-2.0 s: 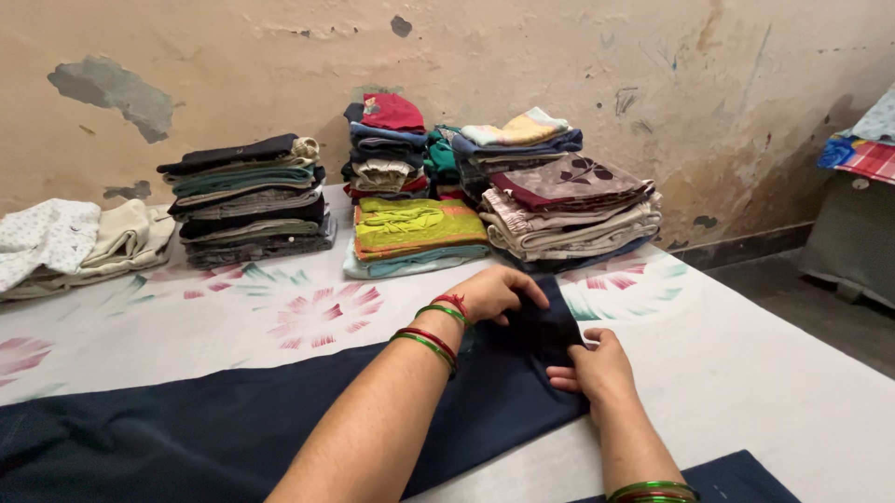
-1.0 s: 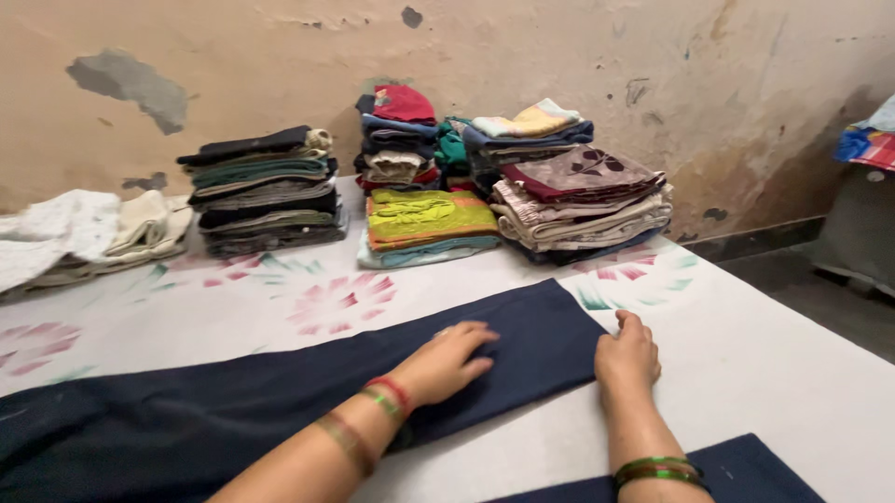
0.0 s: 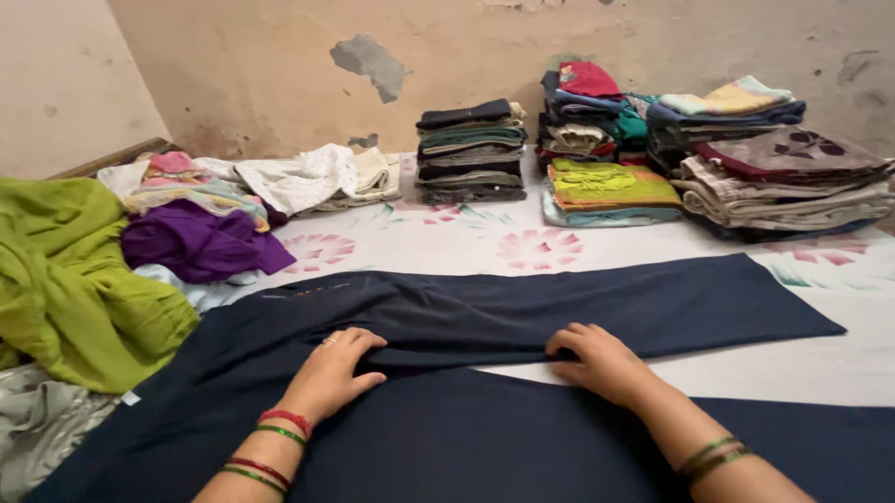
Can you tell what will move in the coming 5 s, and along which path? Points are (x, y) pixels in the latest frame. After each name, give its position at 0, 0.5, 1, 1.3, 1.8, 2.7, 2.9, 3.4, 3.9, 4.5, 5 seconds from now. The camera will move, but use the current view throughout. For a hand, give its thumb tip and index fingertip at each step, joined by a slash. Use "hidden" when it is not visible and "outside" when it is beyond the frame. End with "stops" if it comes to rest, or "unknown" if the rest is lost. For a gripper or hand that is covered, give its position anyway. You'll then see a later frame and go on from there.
navy blue track pants: (447, 363) (444, 360) (468, 366) (460, 356) (460, 341) (494, 350) (487, 351) stops
left hand: (378, 376)/(379, 346) (354, 369)/(359, 357) (375, 380)/(359, 385) (325, 279)/(322, 280) (304, 285)/(294, 280) (492, 278)/(489, 275) (494, 278)/(487, 277) (497, 281)/(488, 277) (534, 281)/(527, 274) (522, 275)/(527, 273) (522, 280)/(518, 275)
right hand: (557, 370)/(549, 351) (562, 372)/(547, 353) (569, 358)/(578, 366) (538, 297)/(545, 302) (511, 285)/(514, 281) (598, 284)/(599, 275) (603, 275)/(609, 270) (657, 268)/(667, 248) (749, 290)/(790, 297) (728, 262)/(761, 260) (747, 271)/(763, 262)

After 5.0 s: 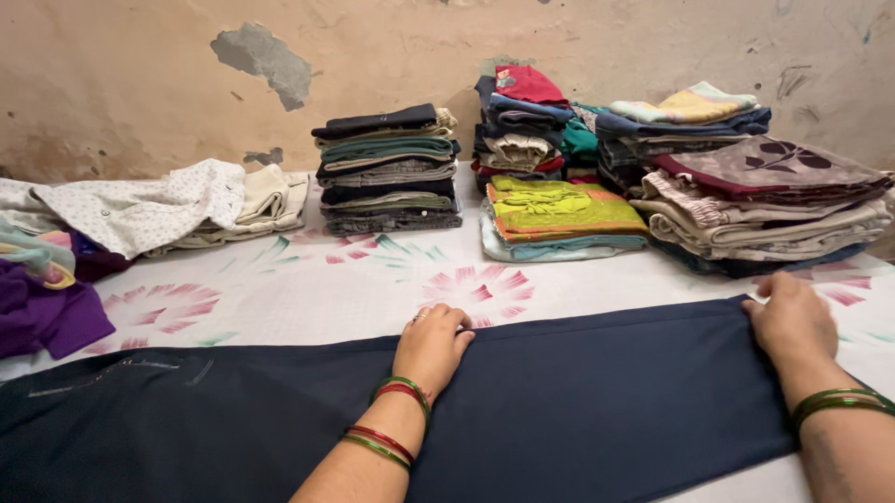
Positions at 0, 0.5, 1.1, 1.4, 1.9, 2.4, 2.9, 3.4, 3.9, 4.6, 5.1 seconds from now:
navy blue track pants: (427, 433) (429, 431) (431, 429) (431, 430) (414, 414) (421, 429) (426, 432) (417, 432) outside outside outside
left hand: (472, 336)/(466, 328) (504, 360)/(502, 329) (505, 354)/(493, 320) (509, 354)/(495, 318) (359, 323)/(355, 300) (371, 343)/(358, 336) (368, 350)/(350, 338) (373, 346)/(365, 331) outside outside unknown
right hand: (745, 304)/(763, 293) (658, 351)/(671, 311) (736, 342)/(768, 315) (651, 322)/(675, 288) (681, 311)/(678, 289) (685, 313)/(674, 294) (696, 305)/(687, 295) (731, 306)/(724, 290) outside outside outside

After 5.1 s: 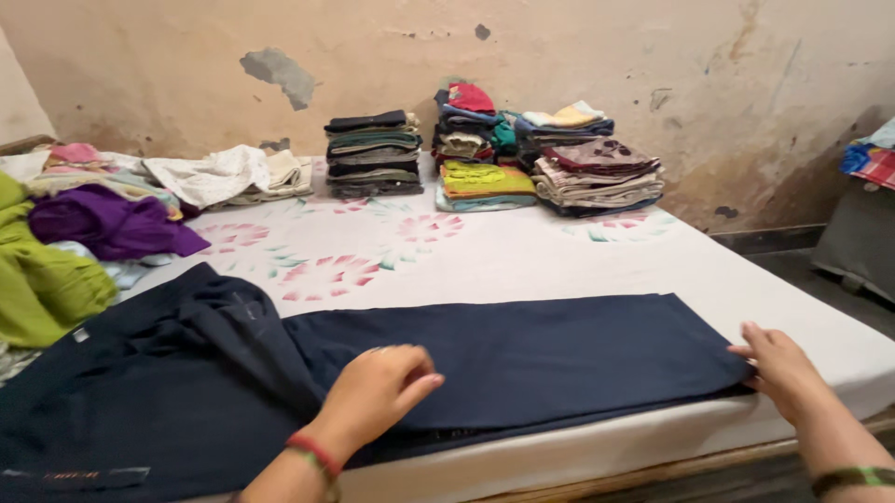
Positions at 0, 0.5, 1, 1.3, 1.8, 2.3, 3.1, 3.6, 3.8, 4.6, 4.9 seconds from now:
navy blue track pants: (378, 366) (356, 373) (370, 372) (382, 366) (383, 366) (391, 356) (400, 355) (400, 352) (393, 350) (384, 362) (385, 368)
left hand: (439, 380)/(425, 378) (606, 326)/(596, 320) (643, 298)/(638, 286) (643, 301)/(641, 292) (651, 289)/(644, 287) (664, 290)/(657, 287) (662, 298)/(658, 292) (669, 304)/(670, 287) (664, 308)/(666, 295) (457, 401)/(451, 379) (386, 401)/(386, 382)
right hand: (749, 324)/(741, 338) (719, 336)/(718, 349) (738, 341)/(725, 352) (729, 344)/(720, 354) (710, 348)/(715, 335) (732, 350)/(737, 336) (733, 300)/(715, 295) (701, 322)/(689, 306) (682, 337)/(681, 312) (669, 337)/(666, 315) (537, 400)/(535, 383)

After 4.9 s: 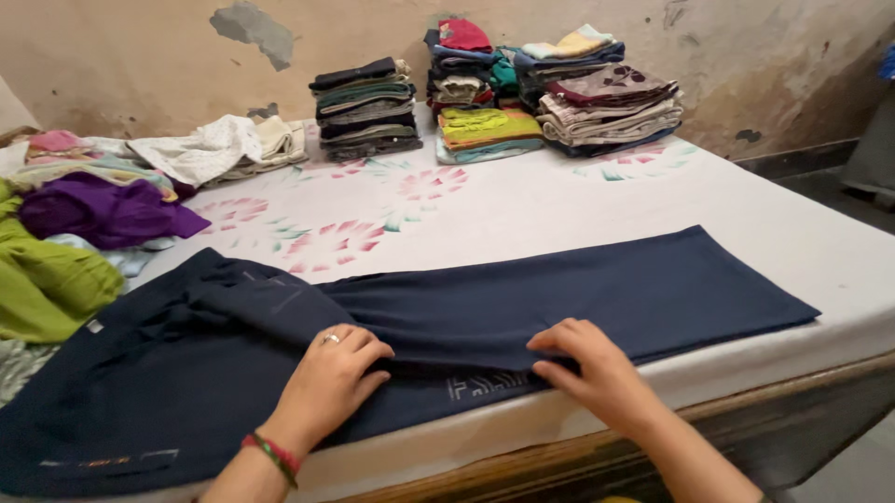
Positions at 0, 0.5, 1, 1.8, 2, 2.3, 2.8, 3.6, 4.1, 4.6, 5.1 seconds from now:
navy blue track pants: (385, 342) (386, 346) (389, 350) (436, 344) (444, 344) (422, 345) (386, 352) (401, 354) (417, 356) (407, 357) (415, 357)
left hand: (385, 377)/(383, 359) (342, 339)/(354, 329) (360, 425)/(362, 394) (201, 337)/(198, 332) (202, 338)/(187, 323) (189, 342)/(191, 329) (44, 385)/(124, 341) (35, 439)/outside (70, 402)/(47, 418) (60, 415)/(55, 426) (41, 452)/(6, 465)
right hand: (539, 366)/(536, 348) (535, 373)/(533, 363) (539, 384)/(536, 377) (343, 304)/(349, 295) (312, 284)/(325, 289) (292, 286)/(299, 295) (178, 389)/(175, 377) (295, 399)/(285, 381) (277, 441)/(273, 406) (280, 458)/(270, 435) (277, 482)/(269, 466)

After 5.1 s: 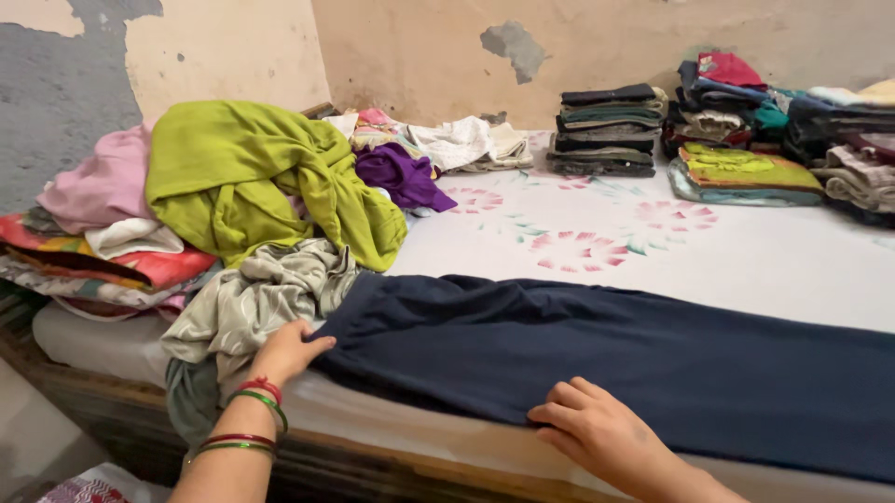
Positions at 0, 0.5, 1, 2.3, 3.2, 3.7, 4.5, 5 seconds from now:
navy blue track pants: (678, 374) (666, 368) (650, 354) (616, 353) (610, 341) (601, 315) (576, 332) (578, 335)
left hand: (333, 342)/(309, 343) (403, 273)/(403, 265) (408, 277)/(394, 280) (389, 273)/(373, 280) (448, 243)/(447, 229) (549, 264)/(550, 254) (557, 251)/(559, 244) (554, 255)/(545, 233)
right hand: (544, 437)/(536, 421) (583, 318)/(578, 302) (585, 333)/(581, 324) (552, 262)/(555, 270) (565, 274)/(573, 287) (583, 265)/(568, 265) (581, 328)/(568, 321) (578, 327)/(559, 315)

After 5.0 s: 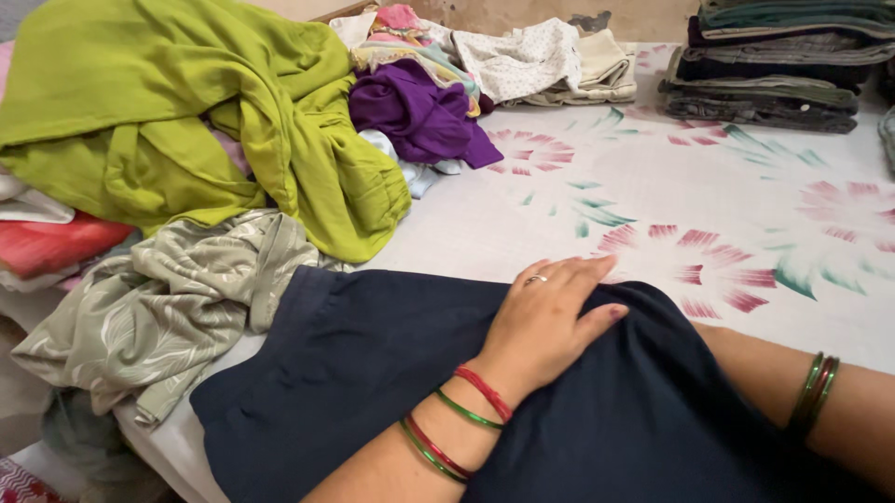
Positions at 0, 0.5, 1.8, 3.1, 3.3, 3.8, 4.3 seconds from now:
navy blue track pants: (643, 433) (663, 429) (672, 444) (674, 428) (669, 442) (645, 467) (643, 497)
pale grey-green patterned garment: (168, 307) (168, 307) (168, 307) (145, 305) (158, 298) (154, 307) (154, 307)
left hand: (621, 314)/(610, 261) (611, 346)/(592, 285) (396, 261)/(391, 252) (278, 299)/(291, 279) (277, 276)/(282, 264) (305, 325)/(301, 336) (296, 328)/(323, 343)
right hand: (647, 399)/(618, 366) (658, 367)/(617, 323) (659, 290)/(658, 277) (663, 302)/(665, 286) (661, 321)/(670, 300) (398, 308)/(397, 284) (384, 323)/(385, 296)

